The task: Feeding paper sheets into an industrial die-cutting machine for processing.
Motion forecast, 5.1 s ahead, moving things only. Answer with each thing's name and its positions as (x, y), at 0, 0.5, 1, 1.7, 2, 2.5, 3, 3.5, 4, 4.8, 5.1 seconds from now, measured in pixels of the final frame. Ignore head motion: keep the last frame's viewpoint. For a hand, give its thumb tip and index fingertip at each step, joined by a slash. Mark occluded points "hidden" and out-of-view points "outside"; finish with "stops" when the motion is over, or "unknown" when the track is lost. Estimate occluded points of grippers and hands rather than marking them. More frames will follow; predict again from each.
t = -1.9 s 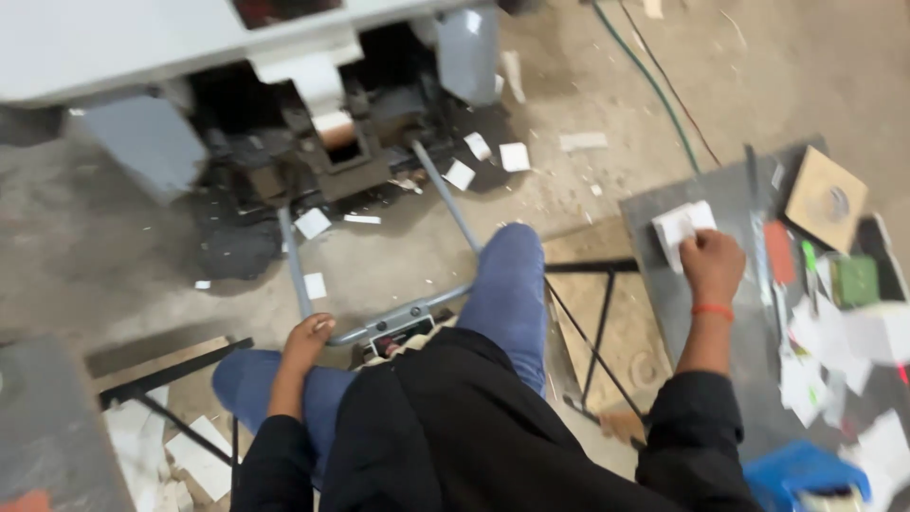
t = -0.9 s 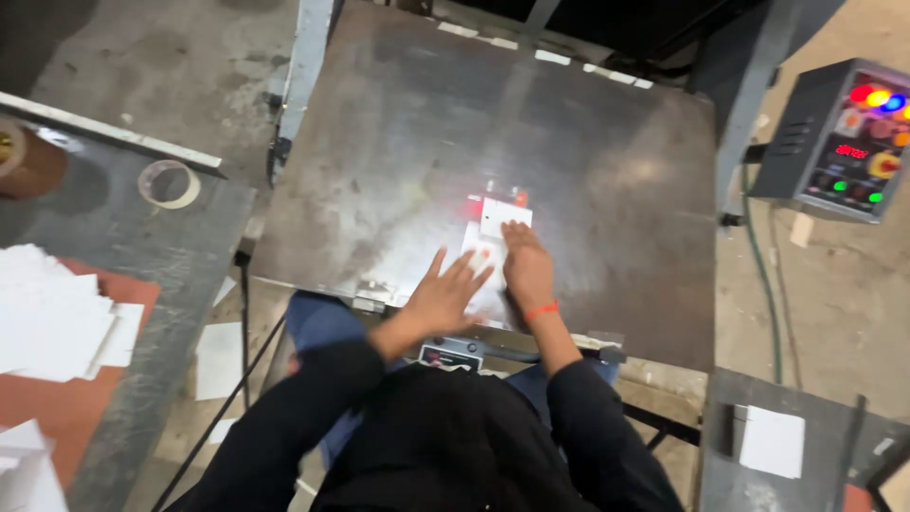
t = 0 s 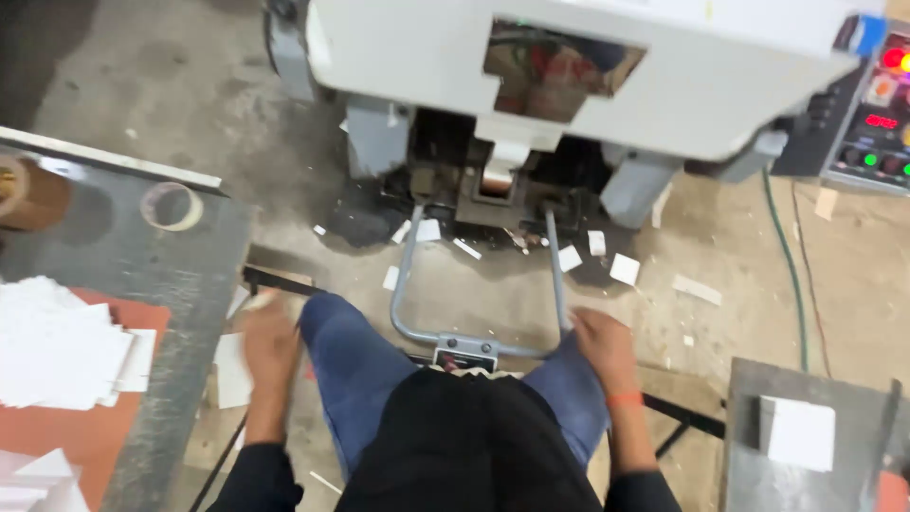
white paper card: hidden hidden hidden (447, 299) (135, 353) hidden hidden hidden hidden hidden hidden
white paper card: (801, 434) (819, 409) (801, 434) (489, 215) (498, 162) hidden hidden hidden (518, 211) (73, 385) (68, 367)
white paper card: hidden hidden hidden (819, 444) (819, 444) (819, 444) (796, 416) (793, 429) (631, 252) (503, 67) hidden
left hand: (285, 328)/(284, 314) (430, 328)/(430, 319) (448, 329)/(449, 325) (454, 344)/(460, 308) (165, 379)/(153, 363) (305, 333)/(302, 325) (428, 341)/(424, 330) (431, 333)/(434, 325) (544, 261)/(543, 233) (103, 419)/(87, 401) (109, 401)/(91, 386)
right hand: (582, 314)/(584, 309) (768, 419)/(791, 429) (809, 446)/(813, 439) (500, 233)/(490, 214) (488, 178)/(504, 164) (587, 332)/(587, 320) (763, 423)/(784, 430) (772, 447)/(773, 446) (643, 281)/(641, 250) (507, 102)/(518, 73) (720, 302)/(718, 289)

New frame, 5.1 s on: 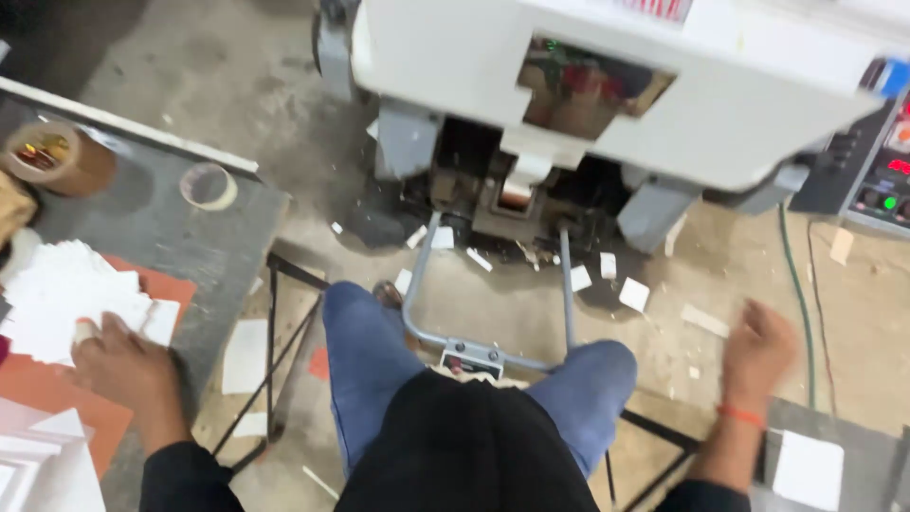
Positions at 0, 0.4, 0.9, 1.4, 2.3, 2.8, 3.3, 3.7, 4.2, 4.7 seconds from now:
white paper card: hidden hidden hidden (556, 182) (129, 334) hidden hidden hidden hidden hidden
white paper card: (808, 469) (812, 458) (817, 453) (700, 263) hidden hidden hidden (601, 75) (530, 258) (113, 310)
white paper card: hidden hidden hidden (893, 465) (893, 465) (818, 459) (822, 460) (847, 453) (561, 244) (568, 101)
left hand: (143, 344)/(128, 327) (430, 314)/(436, 296) (457, 328)/(463, 315) (581, 244)/(584, 228) (163, 354)/(143, 342) (432, 319)/(432, 306) (464, 327)/(462, 319) (510, 338)/(514, 329) (541, 323)/(541, 272) (161, 323)/(131, 314)
right hand: (745, 325)/(744, 312) (779, 462)/(806, 479) (789, 464)/(792, 471) (705, 303)/(707, 276) (578, 100)/(583, 84) (790, 444)/(815, 461) (791, 462)/(791, 479) (838, 486)/(836, 478) (566, 263)/(556, 243) (555, 116)/(571, 94)

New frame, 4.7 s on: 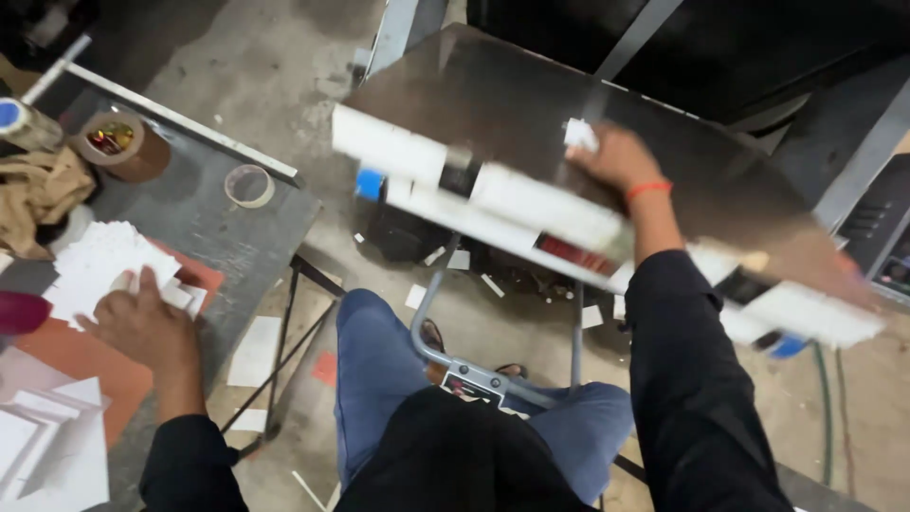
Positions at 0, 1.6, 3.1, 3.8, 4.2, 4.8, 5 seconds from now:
white paper card: (582, 135) (613, 137) hidden hidden hidden hidden hidden
white paper card: hidden hidden hidden hidden (620, 150) (354, 283) (166, 283)
white paper card: hidden outside outside outside (858, 380) (568, 213) (592, 170)
left hand: (181, 293)/(157, 280) (546, 320)/(542, 318) (429, 330)/(434, 319) (464, 335)/(465, 328) (600, 295)/(588, 291) (345, 315)/(352, 300) (175, 324)/(171, 304)

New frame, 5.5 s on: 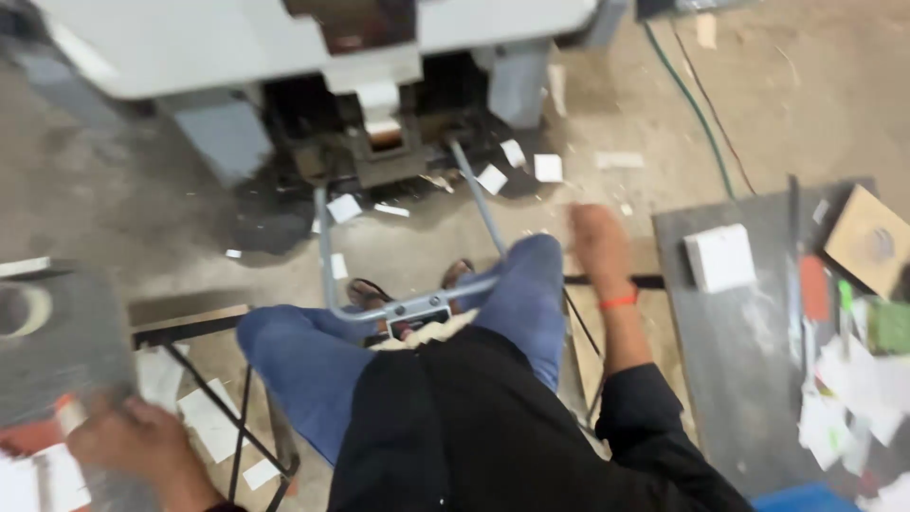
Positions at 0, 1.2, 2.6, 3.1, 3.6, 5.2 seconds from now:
white paper card: hidden (233, 182) outside hidden hidden hidden
white paper card: hidden hidden (733, 291) (713, 289) hidden hidden
left hand: (134, 417)/(117, 409) (358, 260)/(361, 250) outside (385, 354)/(382, 340) (402, 321)/(403, 313) (274, 366)/(266, 351)
right hand: (577, 225)/(573, 220) (560, 198)/(543, 185) (667, 227)/(669, 225) (708, 297)/(721, 298) unknown

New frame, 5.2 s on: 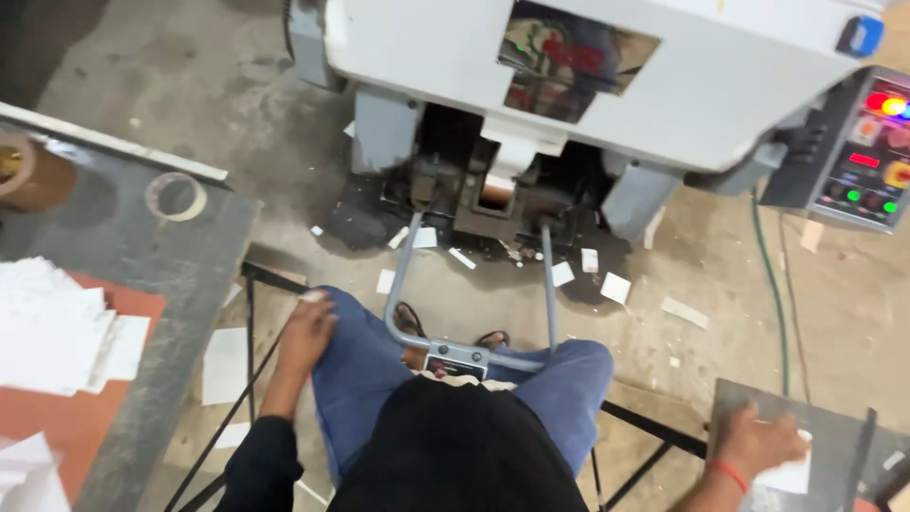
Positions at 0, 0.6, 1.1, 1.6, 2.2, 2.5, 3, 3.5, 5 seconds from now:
white paper card: hidden hidden (529, 142) (438, 335) (59, 378) hidden hidden hidden hidden
white paper card: (785, 464) (779, 440) (795, 330) (490, 230) hidden hidden hidden hidden hidden
white paper card: hidden hidden (804, 465) (804, 465) (804, 465) (804, 465) (783, 445) (865, 441) hidden
left hand: (328, 326)/(327, 310) (422, 340)/(422, 332) (525, 271)/(524, 264) (434, 376)/(437, 334) (91, 407)/(59, 394) (324, 321)/(325, 309) (420, 351)/(418, 342) (469, 314)/(456, 312) (259, 347)/(259, 336)
right hand: (746, 404)/(763, 410) (759, 450)/(765, 464) (791, 376)/(792, 346) (501, 249)/(489, 230) (552, 144)/(555, 132) (731, 377)/(740, 373) (759, 455)/(768, 459) (833, 479)/(834, 458) (721, 342)/(731, 336)

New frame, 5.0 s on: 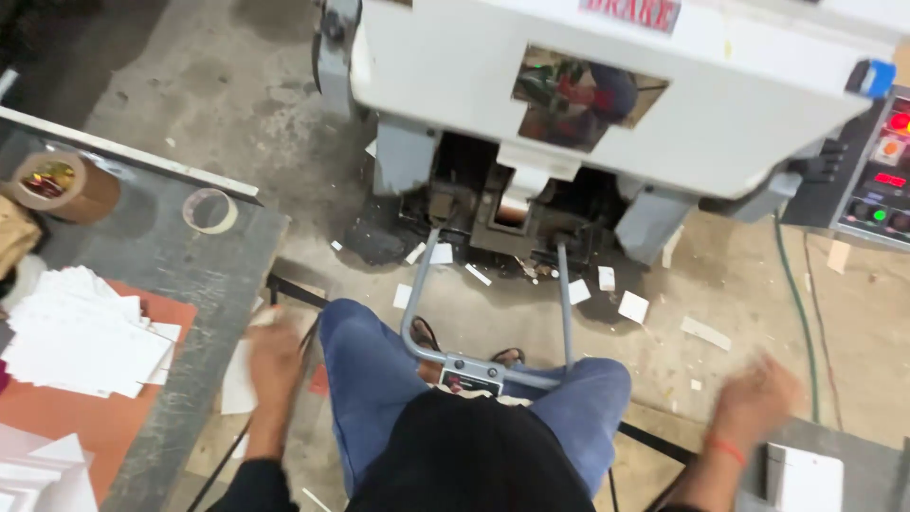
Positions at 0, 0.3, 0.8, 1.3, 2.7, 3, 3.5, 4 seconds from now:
white paper card: (810, 481) (792, 467) (817, 488) (745, 295) hidden hidden hidden (551, 237)
white paper card: hidden hidden hidden (821, 493) (821, 493) (792, 472) (843, 483) (605, 261)
left hand: (292, 338)/(293, 328) (437, 350)/(437, 334) (455, 336)/(458, 330) (574, 245)/(573, 222) (335, 307)/(334, 299) (438, 355)/(441, 341) (457, 331)/(457, 328) (547, 287)/(543, 244)
right hand: (751, 375)/(762, 369) (772, 472)/(795, 499) (793, 498)/(800, 504) (737, 337)/(743, 307) (773, 465)/(798, 496) (774, 478)/(790, 480) outside/(835, 501) (601, 289)/(598, 261)

